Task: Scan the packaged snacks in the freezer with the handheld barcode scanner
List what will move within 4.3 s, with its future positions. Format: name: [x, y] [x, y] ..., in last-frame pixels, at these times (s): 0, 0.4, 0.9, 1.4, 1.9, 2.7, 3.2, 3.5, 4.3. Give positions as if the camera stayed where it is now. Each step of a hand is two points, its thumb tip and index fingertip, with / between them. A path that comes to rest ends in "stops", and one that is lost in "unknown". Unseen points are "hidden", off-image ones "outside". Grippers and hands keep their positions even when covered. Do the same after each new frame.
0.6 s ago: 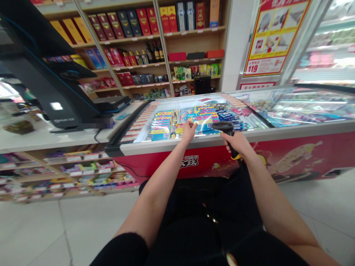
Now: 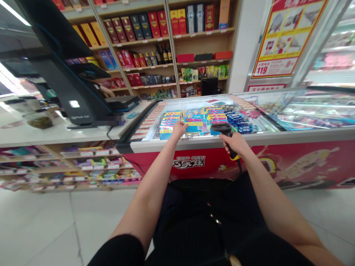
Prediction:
black and yellow barcode scanner: [225, 133] [225, 133] [227, 133] [240, 132] [247, 133] [247, 133] [247, 134] [247, 133] [243, 133]
blue and yellow snack packet: [217, 120] [217, 120] [217, 120] [217, 120] [227, 127] [226, 123] [225, 124] [225, 124] [219, 122]
left hand: [187, 125]/[185, 126] [185, 129]/[184, 124] [185, 128]/[186, 124] [212, 125]/[210, 123] [217, 131]/[209, 124] [212, 127]/[212, 125] [212, 127]/[211, 125] [212, 125]/[211, 124] [207, 124]/[207, 122]
right hand: [219, 136]/[225, 143] [217, 137]/[225, 143] [220, 137]/[226, 144] [232, 135]/[238, 140] [239, 136]/[245, 142] [240, 136]/[245, 144] [240, 137]/[245, 144] [239, 136]/[245, 144] [235, 136]/[241, 142]

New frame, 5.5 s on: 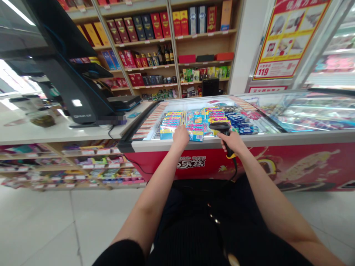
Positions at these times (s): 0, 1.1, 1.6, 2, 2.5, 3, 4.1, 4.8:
black and yellow barcode scanner: [224, 131] [233, 130] [247, 129] [248, 128] [243, 126] [240, 126] [235, 125] [228, 125]
yellow and pink snack packet: [216, 132] [216, 132] [216, 132] [218, 126] [221, 120] [219, 119] [208, 122] [193, 129]
left hand: [186, 134]/[186, 129] [200, 132]/[192, 126] [223, 131]/[210, 123] unknown
right hand: [217, 135]/[222, 141] [226, 133]/[231, 137] [239, 130]/[245, 136] [240, 131]/[245, 133] [236, 130]/[241, 133] [234, 130]/[238, 135] [228, 130]/[234, 134] [222, 130]/[227, 134]

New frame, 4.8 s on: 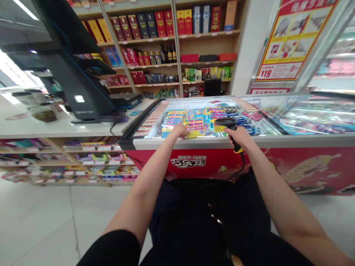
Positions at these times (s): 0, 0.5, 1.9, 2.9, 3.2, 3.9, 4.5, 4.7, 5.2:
black and yellow barcode scanner: [230, 126] [230, 126] [233, 127] [237, 127] [243, 128] [249, 129] [245, 128] stops
yellow and pink snack packet: [219, 127] [219, 127] [219, 127] [219, 127] [219, 127] [223, 124] [219, 121] stops
right hand: [224, 130]/[228, 134] [224, 131]/[229, 135] [227, 131]/[232, 133] [230, 132]/[235, 134] [235, 132]/[241, 135] [241, 133]/[246, 135] [238, 132]/[243, 137] stops

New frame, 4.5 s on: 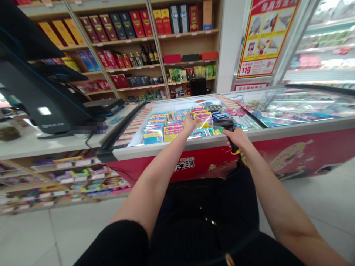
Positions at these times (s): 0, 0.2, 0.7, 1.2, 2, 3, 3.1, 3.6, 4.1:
black and yellow barcode scanner: [227, 127] [227, 127] [225, 127] [225, 127] [215, 127] [215, 128] [216, 128] [223, 128] [232, 128]
yellow and pink snack packet: [203, 121] [203, 120] [202, 120] [201, 119] [181, 127] [178, 131] [179, 130] [173, 131] [173, 131]
left hand: [197, 120]/[194, 116] [197, 119]/[194, 115] [194, 119]/[192, 115] [194, 119]/[192, 114] [176, 127]/[173, 121] [170, 130]/[172, 125] [170, 131]/[171, 126] [194, 125]/[192, 120] [204, 125]/[195, 120]
right hand: [221, 132]/[226, 136] [221, 132]/[226, 136] [219, 132]/[224, 136] [219, 131]/[223, 135] [209, 132]/[214, 135] [208, 133]/[213, 135] [209, 133]/[214, 135] [217, 131]/[221, 134] [225, 131]/[229, 135]

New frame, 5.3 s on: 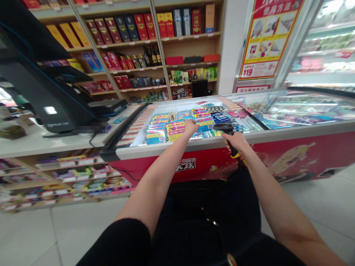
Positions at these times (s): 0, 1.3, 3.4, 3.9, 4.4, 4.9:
black and yellow barcode scanner: [227, 132] [216, 131] [227, 128] stops
blue and pink snack packet: [205, 123] [179, 131] [173, 127] stops
left hand: [198, 127]/[195, 124] [173, 136]/[172, 127] [197, 108]/[196, 109] [205, 106]/[200, 111] [207, 109]/[204, 107] [211, 129]/[205, 115]
right hand: [222, 135]/[226, 140] [209, 135]/[214, 137] [221, 131]/[226, 136] stops

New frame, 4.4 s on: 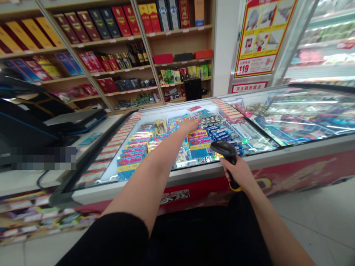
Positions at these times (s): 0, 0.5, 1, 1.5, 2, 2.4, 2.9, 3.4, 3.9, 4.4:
black and yellow barcode scanner: [228, 155] [231, 156] [231, 158] [228, 156] [226, 156] [226, 157] [221, 156] [207, 160] stops
blue, pink and yellow snack packet: [199, 144] [199, 144] [201, 145] [198, 143] [196, 143] [195, 143] [187, 148] [167, 162] [162, 161] [162, 160]
left hand: [202, 121]/[198, 118] [208, 151]/[199, 130] [201, 155]/[195, 136] [191, 139]/[191, 134] [188, 137]/[188, 132] [187, 138]/[187, 131] [185, 143]/[182, 136] [166, 159]/[166, 149] [154, 162]/[160, 149] [156, 165]/[160, 149]
right hand: [219, 160]/[226, 166] [221, 160]/[228, 166] [220, 162]/[229, 168] [220, 161]/[226, 165] [219, 161]/[224, 165] [218, 161]/[224, 166] [213, 162]/[219, 166] [201, 166]/[207, 170] [197, 167]/[204, 172] [200, 165]/[207, 173]

